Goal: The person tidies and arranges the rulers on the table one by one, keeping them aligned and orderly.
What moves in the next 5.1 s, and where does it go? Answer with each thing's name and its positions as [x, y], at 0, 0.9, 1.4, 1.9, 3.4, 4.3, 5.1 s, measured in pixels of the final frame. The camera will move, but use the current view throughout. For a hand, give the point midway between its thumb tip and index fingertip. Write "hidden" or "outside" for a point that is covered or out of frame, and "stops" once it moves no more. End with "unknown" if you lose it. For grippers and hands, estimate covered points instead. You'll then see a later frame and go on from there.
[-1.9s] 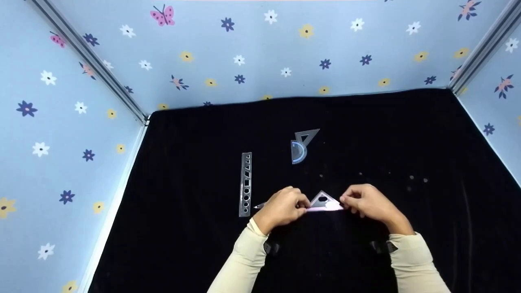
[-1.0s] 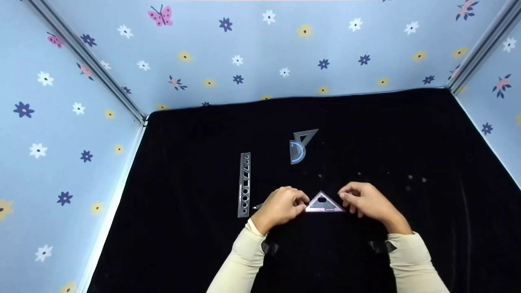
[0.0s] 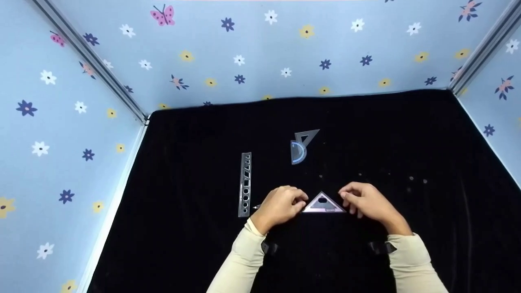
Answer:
blue protractor: [298, 152] [298, 152] [298, 152] [298, 152] [288, 149] stops
left hand: [300, 197] [296, 190] [294, 185] [301, 167] [297, 163] stops

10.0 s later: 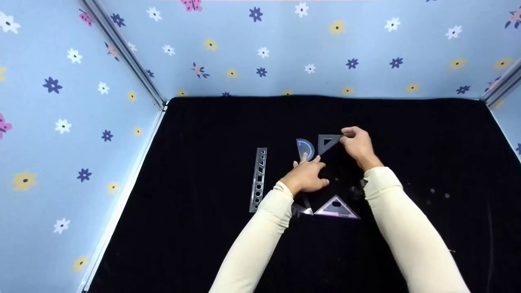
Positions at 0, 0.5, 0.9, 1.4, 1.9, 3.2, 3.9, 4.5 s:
gray translucent set square: [327, 142] [331, 143] [330, 146] [331, 147] [335, 148] stops
right hand: [336, 131] [342, 134] [342, 137] [344, 139] [349, 141] [347, 142] [348, 145] [349, 149]

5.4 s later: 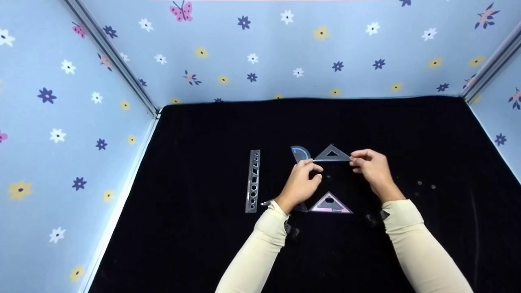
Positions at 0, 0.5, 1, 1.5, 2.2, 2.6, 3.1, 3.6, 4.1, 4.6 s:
gray translucent set square: [332, 155] [333, 156] [333, 159] [335, 163] [340, 169] [342, 172] [346, 176] [351, 179] [358, 184] [365, 186]
left hand: [315, 169] [311, 161] [311, 162] [314, 164] [316, 168] [318, 173] [321, 174] [325, 179] [333, 183] [340, 185]
right hand: [346, 154] [347, 156] [348, 159] [348, 165] [352, 169] [356, 173] [358, 178] [364, 183] [372, 187] [379, 189]

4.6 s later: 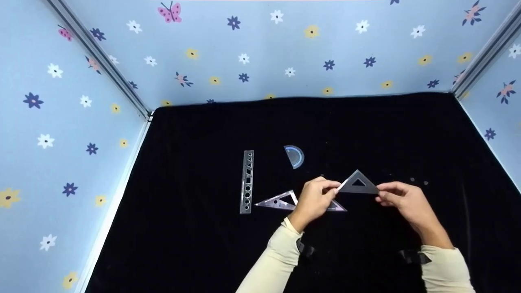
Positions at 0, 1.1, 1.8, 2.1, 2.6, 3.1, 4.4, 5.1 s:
gray translucent set square: [358, 184] [369, 192] [372, 196] [373, 196] [372, 195] [370, 199] [367, 202] [367, 202]
left hand: [333, 184] [338, 195] [344, 199] [345, 201] [343, 200] [342, 200] [337, 193] [311, 177]
right hand: [372, 187] [380, 194] [383, 196] [384, 195] [385, 196] [385, 200] [387, 197] [375, 192]

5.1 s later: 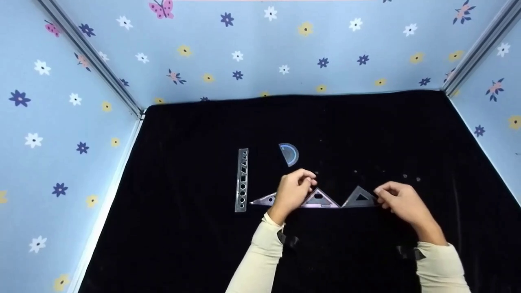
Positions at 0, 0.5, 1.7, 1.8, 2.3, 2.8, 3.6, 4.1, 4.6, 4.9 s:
left hand: [306, 174] [289, 165] [282, 166] [282, 167] [281, 165] [275, 156] [272, 142] stops
right hand: [369, 189] [351, 183] [295, 166] [294, 166] [289, 164] stops

